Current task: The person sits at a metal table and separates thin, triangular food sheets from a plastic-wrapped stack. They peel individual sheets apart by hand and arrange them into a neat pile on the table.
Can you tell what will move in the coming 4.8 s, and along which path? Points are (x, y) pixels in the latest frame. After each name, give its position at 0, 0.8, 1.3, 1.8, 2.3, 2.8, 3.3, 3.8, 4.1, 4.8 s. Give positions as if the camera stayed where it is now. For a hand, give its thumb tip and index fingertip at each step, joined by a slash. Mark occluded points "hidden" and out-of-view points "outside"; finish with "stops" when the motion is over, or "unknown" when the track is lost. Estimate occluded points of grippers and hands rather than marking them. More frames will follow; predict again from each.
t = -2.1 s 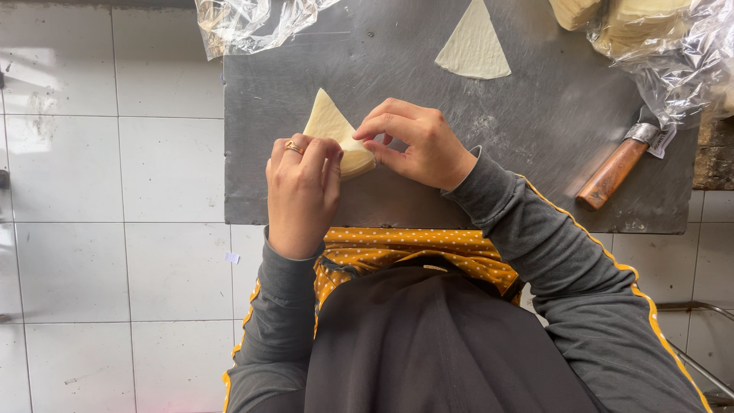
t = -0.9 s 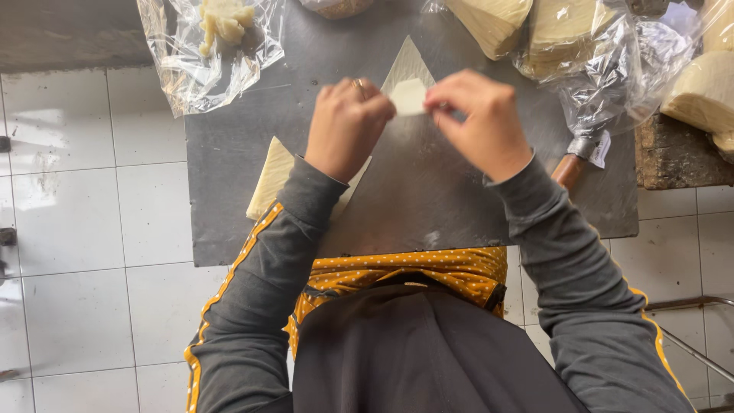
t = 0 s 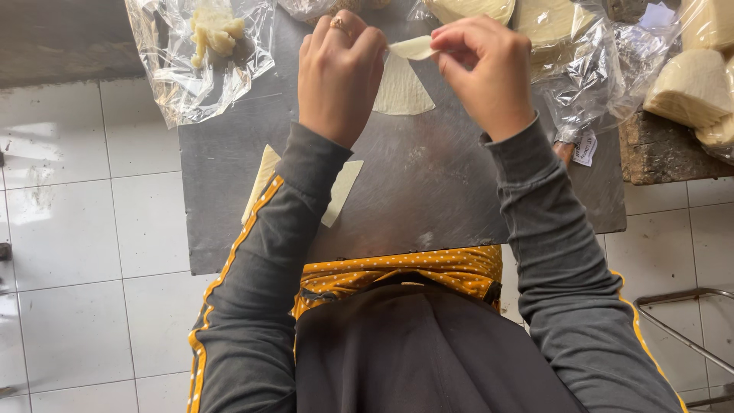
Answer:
thin triangular pastry sheet: (412, 48) (400, 101) (397, 99) (401, 91) (404, 83) (398, 87) stops
left hand: (378, 56)/(375, 58) (375, 137)/(377, 140) (375, 134)/(376, 137) (370, 96)/(372, 102) (370, 84)/(372, 85) (374, 118)/(374, 123) (371, 119)/(373, 124) (370, 120)/(373, 125) (370, 119)/(372, 125) (358, 117)/(360, 111)
right hand: (440, 58)/(435, 52) (431, 128)/(429, 120) (431, 124)/(429, 117) (433, 94)/(432, 89) (430, 84)/(428, 79) (429, 106)/(426, 99) (431, 111)/(427, 104) (432, 112)/(428, 103) (432, 113)/(429, 105) (425, 127)/(428, 110)

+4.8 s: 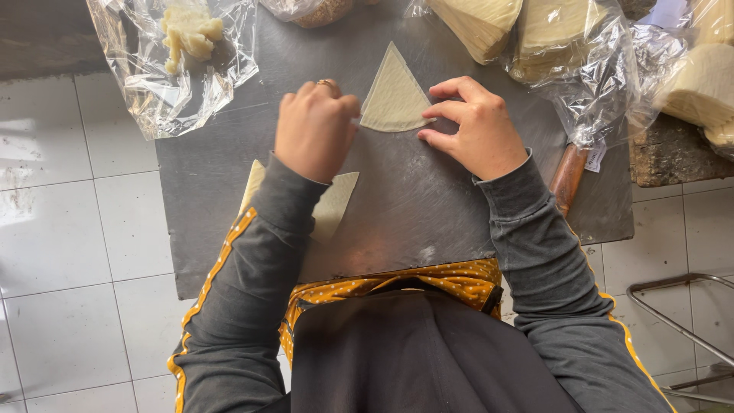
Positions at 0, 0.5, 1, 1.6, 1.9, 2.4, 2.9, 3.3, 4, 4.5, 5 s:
thin triangular pastry sheet: (395, 98) (393, 98) (392, 98) (388, 98) (386, 98) (369, 104) (369, 104) (369, 104) (369, 104) hidden hidden
thin triangular pastry sheet: (333, 203) (333, 203) (333, 203) (333, 203) (333, 203) (333, 203) (318, 202) (369, 162) (407, 112) (401, 104) (404, 106)
left hand: (352, 123)/(355, 117) (349, 125)/(366, 124) (349, 123)/(365, 123) (349, 121)/(362, 124) (349, 119)/(363, 123) (325, 143)/(317, 130) (335, 180)/(335, 163) (369, 132)/(367, 125) (393, 110)/(385, 94) (392, 126)/(380, 111) (390, 133)/(378, 129)
right hand: (424, 134)/(428, 116) (428, 131)/(428, 121) (427, 128)/(431, 123) (428, 126)/(429, 122) (429, 125)/(430, 122) (356, 181)/(358, 161) (355, 174)/(357, 162) (395, 151)/(402, 83) (412, 90)/(430, 24) (415, 85)/(425, 27) (426, 87)/(428, 54)

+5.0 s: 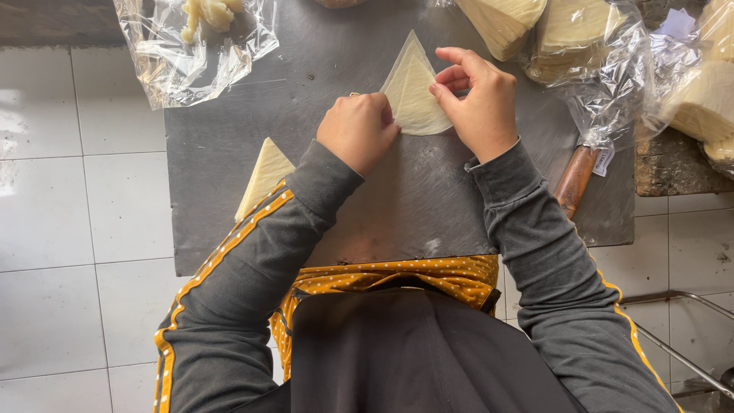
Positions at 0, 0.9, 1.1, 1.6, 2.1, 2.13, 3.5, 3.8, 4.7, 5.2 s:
small stack of triangular pastry sheets: (266, 176) (266, 176) (266, 176) (266, 176) (266, 176) (266, 176) (266, 176) (266, 176) (299, 164) (291, 157)
thin triangular pastry sheet: (415, 99) (412, 102) (413, 103) (414, 102) (438, 96) (438, 96) (438, 96) (432, 88) (420, 87) (420, 87)
left hand: (396, 127)/(384, 123) (387, 128)/(376, 128) (385, 128)/(374, 127) (393, 128)/(370, 119) (386, 87)/(366, 86) (385, 84)/(365, 83) (390, 113)/(397, 104) (394, 134)/(405, 136) (316, 176)/(303, 169) (297, 194)/(294, 181)
right hand: (434, 84)/(439, 51) (434, 98)/(438, 69) (433, 99)/(438, 71) (434, 106)/(443, 75) (455, 141)/(464, 126) (456, 144)/(465, 129) (471, 129)/(472, 117) (464, 133)/(466, 119) (441, 139)/(441, 130) (335, 177)/(326, 169)

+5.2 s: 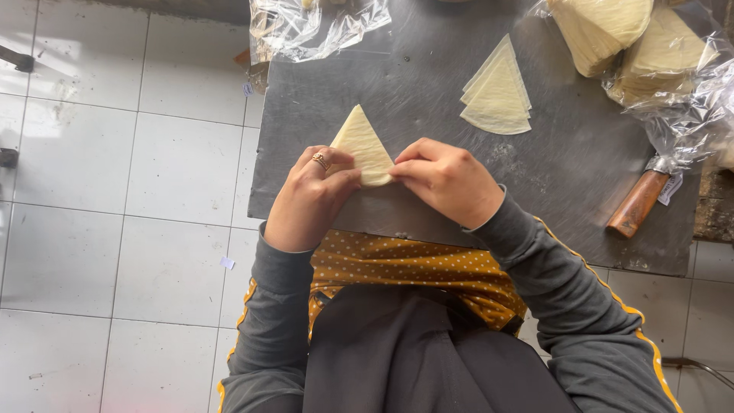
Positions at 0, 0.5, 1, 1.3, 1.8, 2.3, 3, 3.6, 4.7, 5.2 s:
thin triangular pastry sheet: (364, 154) (368, 144) (357, 136) (385, 137) (525, 86) (504, 120) (503, 120) (503, 113) (503, 116) (500, 125)
left hand: (356, 187)/(358, 173) (366, 174)/(357, 165) (350, 156)/(345, 152) (372, 150)/(364, 144) (493, 98)/(495, 101) (472, 139)/(475, 138) (468, 138)/(474, 139) (470, 137)/(476, 137) (468, 136)/(473, 136) (461, 139)/(458, 144)
right hand: (398, 178)/(391, 168) (392, 147)/(391, 143) (377, 134)/(376, 128) (418, 138)/(418, 110) (544, 112)/(547, 98) (534, 147)/(530, 136) (532, 148)/(529, 139) (535, 141)/(532, 134) (532, 141)/(532, 134) (529, 160)/(532, 147)

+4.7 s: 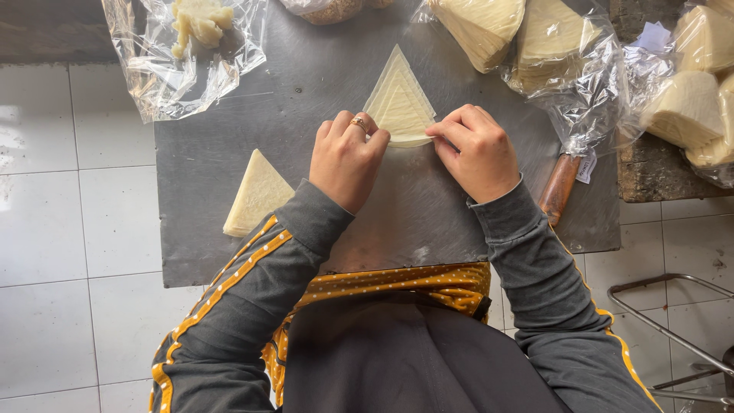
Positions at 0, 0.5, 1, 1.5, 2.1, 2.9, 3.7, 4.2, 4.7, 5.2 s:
thin triangular pastry sheet: hidden hidden hidden hidden (262, 186) (309, 197) (398, 146) (402, 141) (405, 135) (403, 133)
left hand: (372, 146)/(377, 145) (367, 149)/(365, 155) (328, 149)/(334, 142) (265, 217)/(263, 205) (271, 218)/(258, 207) (298, 205)/(291, 197) (377, 167)/(379, 166) (374, 159)/(375, 159) (375, 146)/(381, 141) (377, 148)/(383, 142)
right hand: (437, 137)/(433, 131) (438, 156)/(435, 144) (428, 159)/(437, 139) (314, 211)/(304, 198) (285, 201)/(285, 198) (329, 199)/(315, 180) (424, 160)/(418, 152) (431, 158)/(427, 148) (434, 135)/(423, 130) (426, 132)/(424, 130)

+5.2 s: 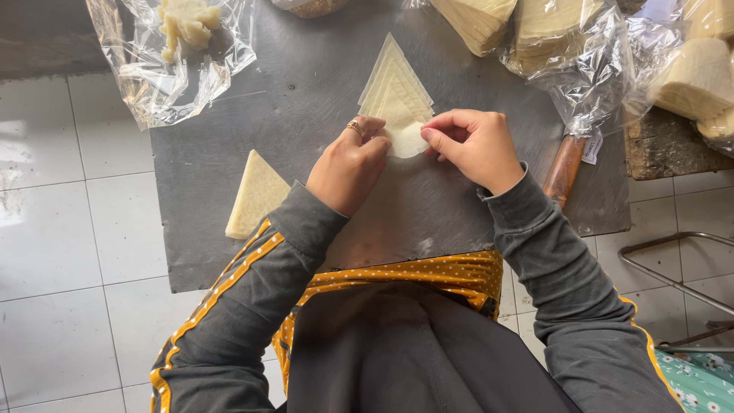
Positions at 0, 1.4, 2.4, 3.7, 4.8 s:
left hand: (378, 150)/(384, 144) (374, 154)/(376, 158) (376, 156)/(375, 162) (279, 224)/(269, 205) (297, 214)/(289, 211)
right hand: (428, 130)/(426, 127) (429, 144)/(429, 138) (430, 145)/(431, 139) (423, 127)/(432, 124) (418, 136)/(425, 133)

